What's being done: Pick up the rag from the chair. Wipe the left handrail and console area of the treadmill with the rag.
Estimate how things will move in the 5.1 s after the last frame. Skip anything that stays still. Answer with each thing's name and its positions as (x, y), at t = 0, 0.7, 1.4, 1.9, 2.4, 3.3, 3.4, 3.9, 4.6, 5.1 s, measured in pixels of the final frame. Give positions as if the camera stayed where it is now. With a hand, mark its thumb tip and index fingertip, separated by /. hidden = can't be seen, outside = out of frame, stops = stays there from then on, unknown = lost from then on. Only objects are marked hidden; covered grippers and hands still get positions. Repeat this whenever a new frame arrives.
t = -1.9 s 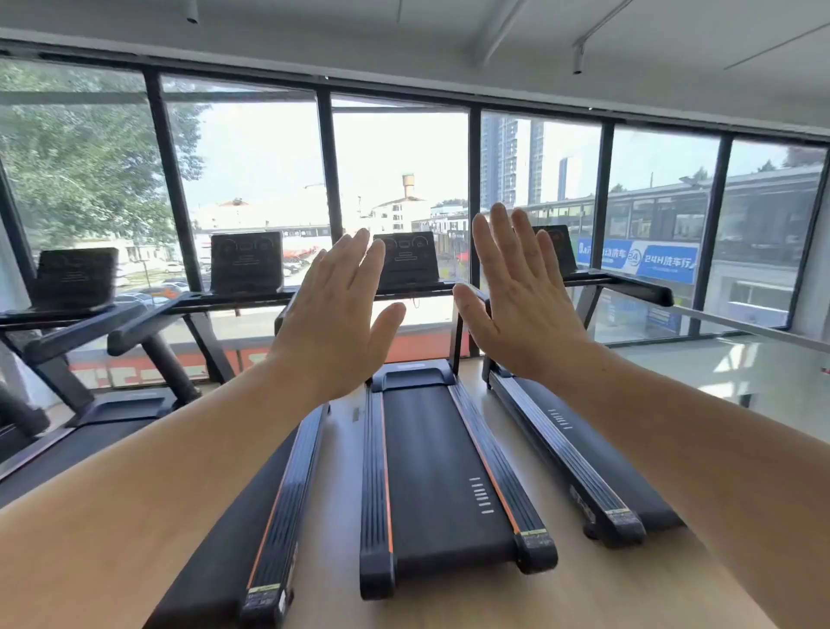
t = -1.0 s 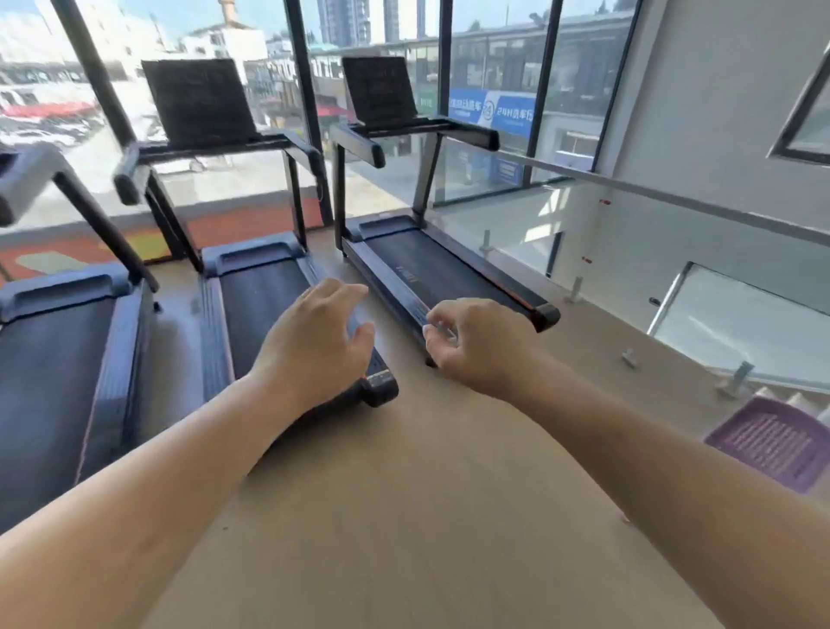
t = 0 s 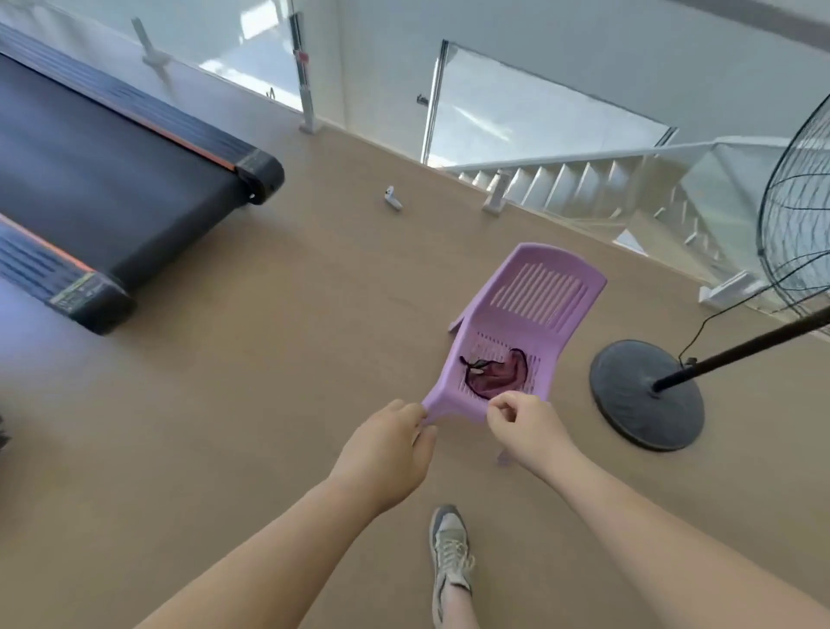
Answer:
pink and dark grey rag: (498, 375) (501, 364) (151, 271) hidden hidden hidden hidden hidden hidden hidden
left hand: (426, 429)/(423, 430) (466, 385)/(466, 376) (161, 302)/(127, 252) unknown
right hand: (492, 417)/(487, 426) (486, 380)/(486, 378) (149, 254)/(148, 272) unknown

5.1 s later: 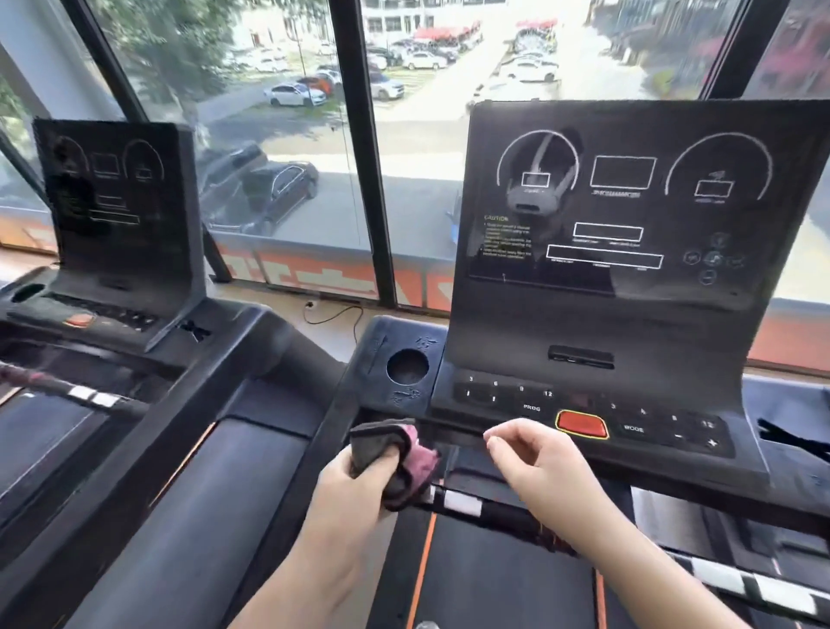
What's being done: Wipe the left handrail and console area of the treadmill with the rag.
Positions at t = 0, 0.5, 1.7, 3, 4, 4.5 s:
pink and dark grey rag: (397, 459) (387, 310) (427, 321) (377, 335) (390, 327) (392, 320)
left hand: (403, 450)/(413, 439) (390, 330)/(388, 302) (442, 343)/(440, 321) (378, 347)/(367, 324) (394, 331)/(385, 308) (395, 320)/(384, 303)
right hand: (492, 444)/(483, 450) (441, 360)/(446, 332) (452, 354)/(457, 332) (447, 357)/(452, 332) stops

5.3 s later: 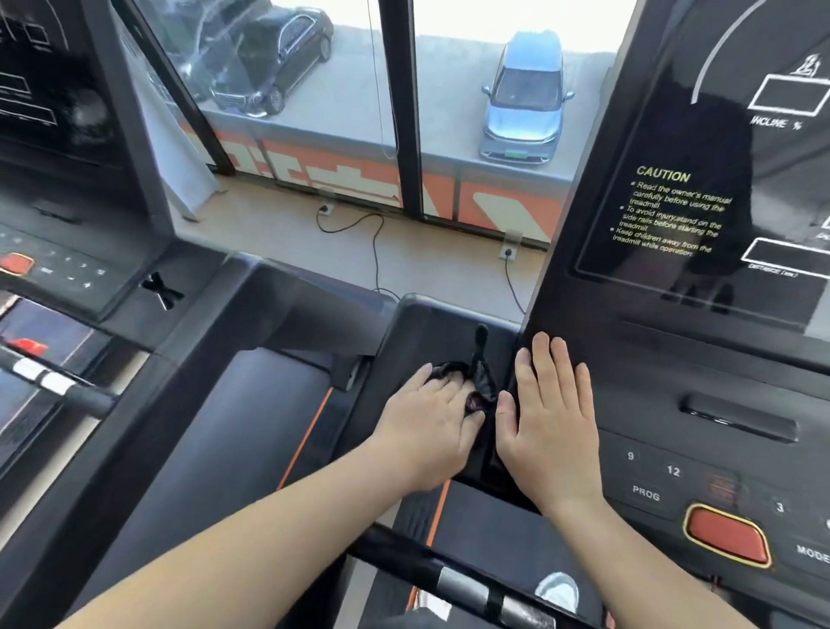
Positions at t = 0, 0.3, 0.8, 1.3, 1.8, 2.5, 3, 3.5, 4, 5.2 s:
pink and dark grey rag: (469, 379) (474, 387) (483, 387) (443, 306) (480, 330) (412, 407) (438, 431) (407, 423) (431, 430) (428, 310)
left hand: (477, 408)/(471, 385) (473, 421)/(477, 388) (478, 421)/(474, 381) (432, 339)/(436, 308) (502, 372)/(510, 335) (405, 444)/(419, 407) (463, 484)/(453, 450) (430, 449)/(433, 424) (497, 449)/(473, 401) (497, 341)/(492, 305)
right hand: (513, 396)/(533, 353) (518, 396)/(532, 354) (522, 397)/(531, 353) (521, 397)/(530, 354) (524, 397)/(531, 354) (525, 399)/(532, 354) (531, 404)/(532, 352) (534, 409)/(533, 354) (523, 409)/(531, 353) (523, 402)/(532, 353)

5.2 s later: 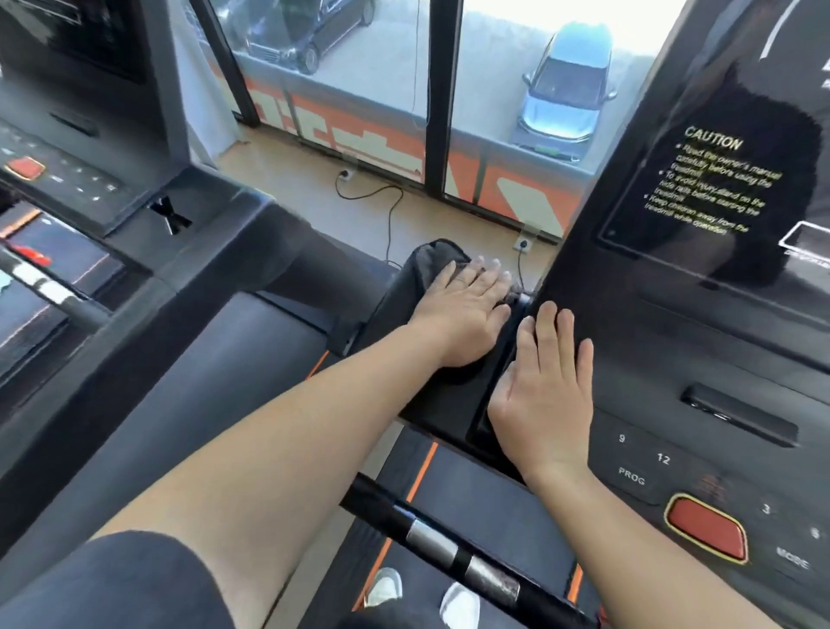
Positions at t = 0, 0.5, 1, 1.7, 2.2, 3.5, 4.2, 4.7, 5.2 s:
pink and dark grey rag: (438, 266) (448, 330) (474, 375) (336, 384) (340, 379) (314, 471) (322, 466) (306, 470) (283, 511)
left hand: (504, 307)/(504, 271) (482, 376)/(467, 367) (467, 373)/(455, 392) (334, 394)/(341, 355) (354, 391)/(351, 346) (333, 470)/(300, 410) (336, 434)/(303, 395) (341, 442)/(315, 401) outside/(190, 595)
right hand: (521, 369)/(538, 322) (523, 369)/(538, 323) (522, 369)/(536, 326) (437, 402)/(439, 365) (426, 407)/(427, 357) (412, 416)/(409, 373) (410, 419)/(406, 371) (402, 432)/(372, 400) (262, 540)/(250, 481)

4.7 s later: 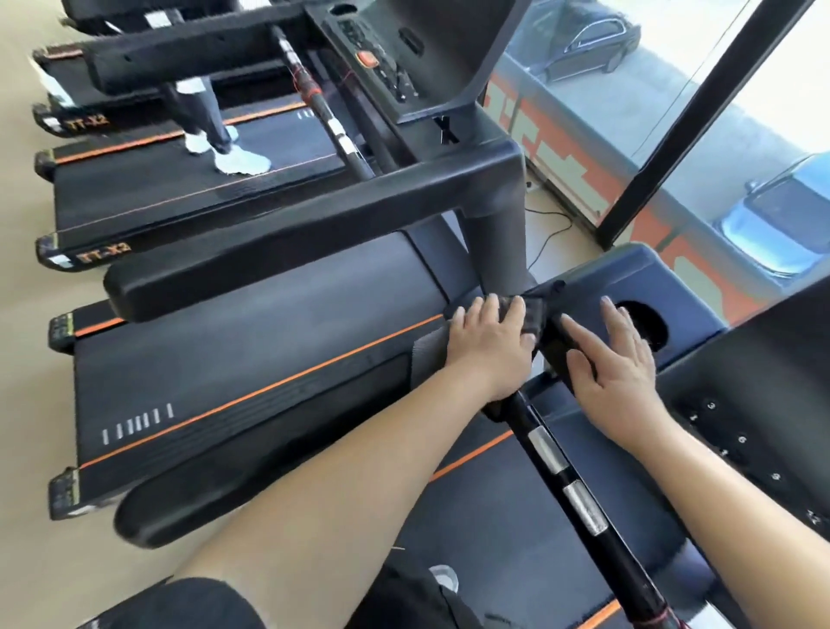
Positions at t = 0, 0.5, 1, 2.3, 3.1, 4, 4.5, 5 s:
pink and dark grey rag: (477, 340) (457, 351) (450, 360) (304, 426) (252, 453) (225, 464) (362, 398) (514, 319)
left hand: (521, 332)/(510, 296) (371, 389)/(379, 361) (261, 387)/(273, 383) (161, 442)/(184, 430) (106, 456)/(134, 434) (148, 428)/(169, 405) (295, 379)/(305, 354) (430, 314)/(426, 299)
right hand: (577, 349)/(563, 315) (440, 358)/(438, 321) (435, 359)/(427, 334) (261, 436)/(273, 408) (210, 424)/(248, 432) (197, 441)/(230, 429) (335, 408)/(350, 371) (492, 309)/(504, 291)

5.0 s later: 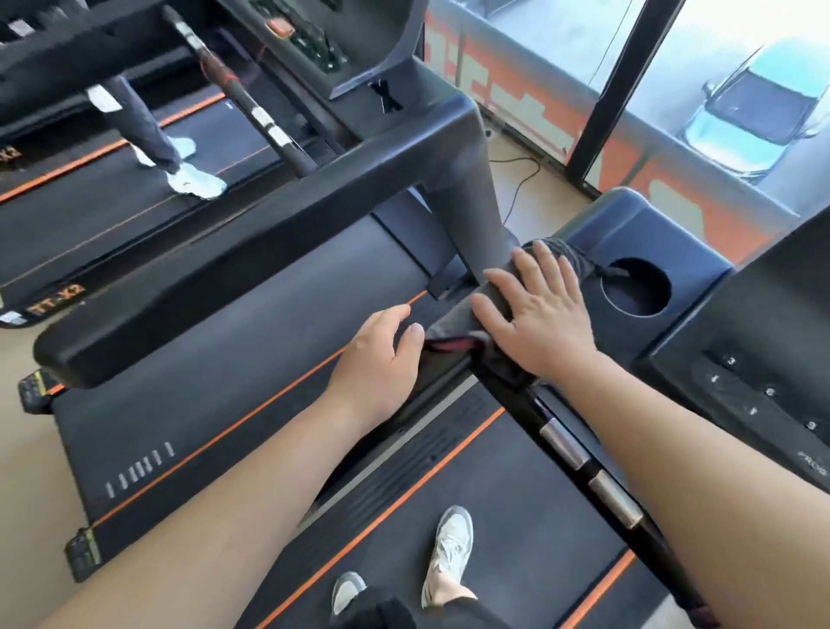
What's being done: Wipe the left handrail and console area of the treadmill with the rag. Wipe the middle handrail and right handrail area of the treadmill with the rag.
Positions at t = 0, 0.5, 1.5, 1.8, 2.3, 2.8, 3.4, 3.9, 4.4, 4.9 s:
pink and dark grey rag: (506, 305) (510, 295) (165, 604) (285, 520) (228, 558) (177, 577) (173, 578) (234, 521) (347, 425) (431, 369)
left hand: (412, 322)/(405, 303) (378, 323)/(372, 304) (190, 477)/(214, 440) (171, 504)/(197, 467) (137, 526)/(173, 489) (78, 544)/(118, 499) (53, 565)/(94, 511) (168, 544)/(200, 493) (384, 439)/(336, 384) (432, 376)/(407, 336)
right hand: (480, 299)/(490, 273) (457, 306)/(475, 278) (98, 621)/(232, 584) (241, 501)/(339, 488) (206, 543)/(301, 534) outside/(142, 573) (143, 552)/(191, 529) (216, 540)/(246, 468) (490, 461)/(481, 435) (628, 402)/(643, 359)

